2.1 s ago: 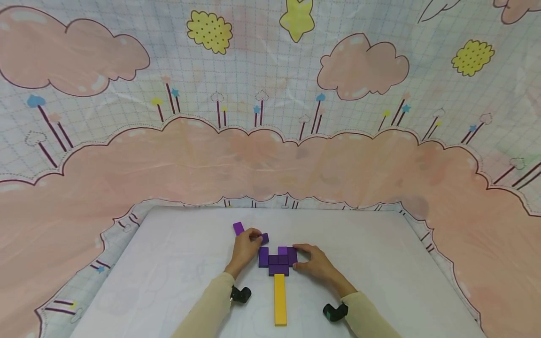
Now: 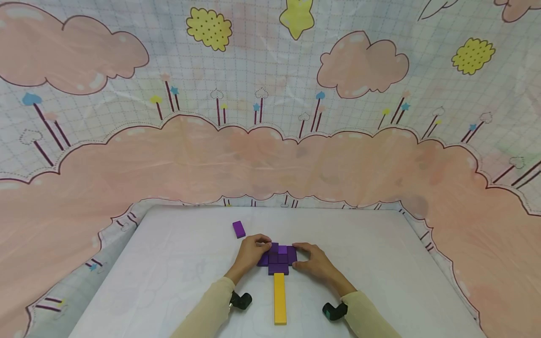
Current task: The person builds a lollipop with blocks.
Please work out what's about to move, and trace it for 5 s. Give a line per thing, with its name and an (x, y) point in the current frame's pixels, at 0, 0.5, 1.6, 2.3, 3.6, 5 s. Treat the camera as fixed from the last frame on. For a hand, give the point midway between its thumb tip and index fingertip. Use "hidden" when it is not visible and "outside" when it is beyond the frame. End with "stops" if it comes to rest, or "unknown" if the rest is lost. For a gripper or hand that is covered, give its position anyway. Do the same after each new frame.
left hand: (266, 243) (265, 245) (265, 245) (261, 241) (230, 225) (235, 231)

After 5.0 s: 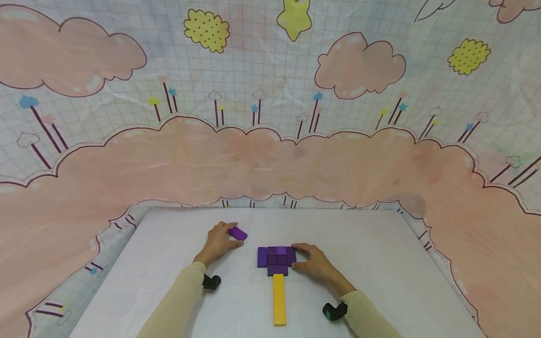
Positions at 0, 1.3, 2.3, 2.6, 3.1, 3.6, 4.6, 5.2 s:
bright purple rectangular block: (238, 234) (243, 233) (262, 235) (266, 236) (271, 238) (274, 240) (276, 241) hidden
left hand: (234, 233) (235, 233) (253, 236) (257, 236) (263, 238) stops

